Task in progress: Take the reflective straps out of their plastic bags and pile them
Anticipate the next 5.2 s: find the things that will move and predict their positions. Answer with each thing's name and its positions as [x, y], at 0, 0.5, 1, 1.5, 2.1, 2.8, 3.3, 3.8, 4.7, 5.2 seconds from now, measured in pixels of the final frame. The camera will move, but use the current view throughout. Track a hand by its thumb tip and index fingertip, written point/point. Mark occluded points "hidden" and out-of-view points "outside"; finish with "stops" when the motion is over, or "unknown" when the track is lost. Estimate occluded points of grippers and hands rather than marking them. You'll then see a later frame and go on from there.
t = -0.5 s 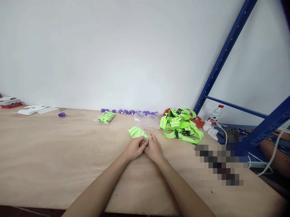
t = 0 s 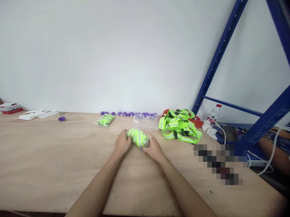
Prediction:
clear plastic bag: [139, 139] [139, 140] [141, 140] [140, 141] [140, 131] [137, 132] [121, 125] [118, 127] [120, 127] [121, 126]
left hand: [130, 135]/[129, 130] [132, 135]/[132, 132] [132, 133]/[132, 130] [132, 132]/[132, 129] [141, 137]/[142, 135] [138, 133]/[139, 133] [123, 126]/[122, 125] [120, 131]/[108, 122] [122, 138]/[125, 131] [128, 137]/[125, 134]

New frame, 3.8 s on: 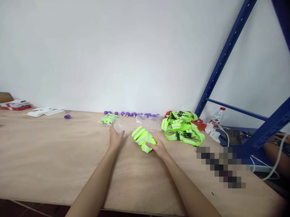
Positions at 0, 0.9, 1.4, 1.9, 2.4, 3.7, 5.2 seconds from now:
left hand: [123, 130]/[112, 121] [125, 137]/[128, 130] [130, 137]/[128, 133] [127, 133]/[128, 133] [138, 131]/[142, 132] [133, 138]/[137, 138] [142, 147]/[142, 138]
right hand: [146, 143]/[146, 141] [145, 143]/[145, 141] [146, 143]/[145, 142] [145, 143]/[145, 142] [148, 141]/[151, 135] [163, 132]/[164, 134] [159, 135]/[159, 134]

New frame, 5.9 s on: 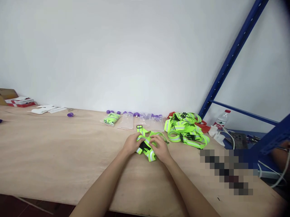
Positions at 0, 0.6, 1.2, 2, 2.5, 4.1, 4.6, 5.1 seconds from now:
neon green reflective strap: [148, 145] [146, 143] [147, 144] [148, 144] [148, 143] [141, 148] [143, 150] [146, 145]
left hand: [144, 138]/[144, 137] [142, 136]/[140, 141] [144, 136]/[141, 142] [146, 142]/[147, 139] [146, 142]/[148, 136] [140, 135]/[143, 136] [149, 138]/[147, 136] [139, 140]/[137, 132]
right hand: [150, 143]/[148, 143] [150, 145]/[144, 142] [148, 148]/[146, 143] [151, 146]/[149, 140] [152, 146]/[149, 141] [144, 151]/[145, 133] [152, 138]/[146, 138] [155, 136]/[155, 135]

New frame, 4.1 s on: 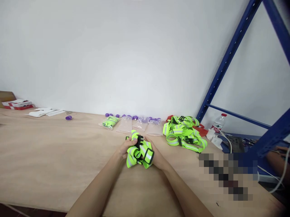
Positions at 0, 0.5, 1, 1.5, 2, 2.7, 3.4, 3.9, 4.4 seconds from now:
neon green reflective strap: [140, 151] [142, 154] [145, 149] [144, 152] [144, 152] [145, 152] [146, 152] [147, 150] [175, 124]
left hand: [138, 139]/[141, 139] [147, 141]/[146, 139] [138, 143]/[136, 135] [145, 143]/[146, 139] [145, 148]/[145, 140] [144, 147]/[146, 139] [147, 145]/[146, 139] [145, 141]/[145, 135] [146, 142]/[146, 140]
right hand: [142, 155]/[144, 137] [150, 141]/[145, 141] [154, 140]/[154, 138] [149, 143]/[151, 139] [148, 144]/[150, 139] [147, 145]/[147, 137] [149, 142]/[148, 138] [151, 142]/[152, 138] [176, 127]/[179, 116]

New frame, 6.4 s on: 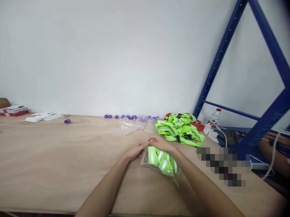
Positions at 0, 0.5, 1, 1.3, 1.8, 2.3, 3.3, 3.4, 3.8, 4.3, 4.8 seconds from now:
neon green reflective strap: [162, 161] [153, 150] [150, 146] [150, 143] [147, 138] [144, 136] [149, 138] [150, 137] [152, 138] [146, 135] [146, 139]
clear plastic bag: [160, 162] [151, 151] [149, 147] [149, 146] [147, 139] [144, 137] [150, 138] [150, 137] [152, 137] [147, 135] [147, 139]
left hand: [150, 143]/[151, 150] [148, 142]/[147, 146] [147, 138]/[141, 145] [149, 139]/[142, 145] [150, 143]/[145, 148] [149, 144]/[146, 149] [141, 135]/[136, 131] [140, 135]/[136, 132] [141, 135]/[140, 131] [136, 133]/[136, 130] [136, 133]/[136, 131]
right hand: [146, 143]/[147, 144] [149, 139]/[150, 142] [150, 141]/[149, 143] [146, 147]/[148, 144] [151, 144]/[149, 147] [150, 147]/[148, 148] [160, 136]/[161, 137] unknown

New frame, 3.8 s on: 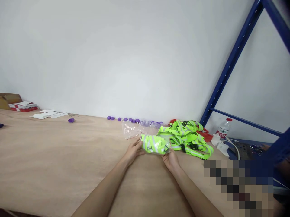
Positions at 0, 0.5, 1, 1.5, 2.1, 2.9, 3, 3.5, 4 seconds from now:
neon green reflective strap: [155, 145] [149, 141] [149, 145] [148, 145] [146, 146] [148, 146] [148, 146] [149, 145] [147, 144]
clear plastic bag: [156, 145] [150, 142] [150, 146] [148, 145] [145, 146] [145, 143] [144, 142] [144, 140] [132, 130]
left hand: [143, 141]/[143, 136] [138, 138]/[138, 135] [138, 138]/[138, 136] [136, 137]/[135, 136] [134, 136]/[133, 135] [138, 138]/[135, 134] [139, 138]/[136, 134] [147, 145]/[148, 145] [131, 133]/[131, 133]
right hand: [164, 145]/[166, 142] [163, 144]/[162, 143] [158, 148]/[155, 145] [160, 143]/[155, 143] [155, 149]/[153, 146] [155, 148]/[153, 144] [154, 149]/[152, 144] [156, 148]/[154, 144] [155, 149]/[153, 147]

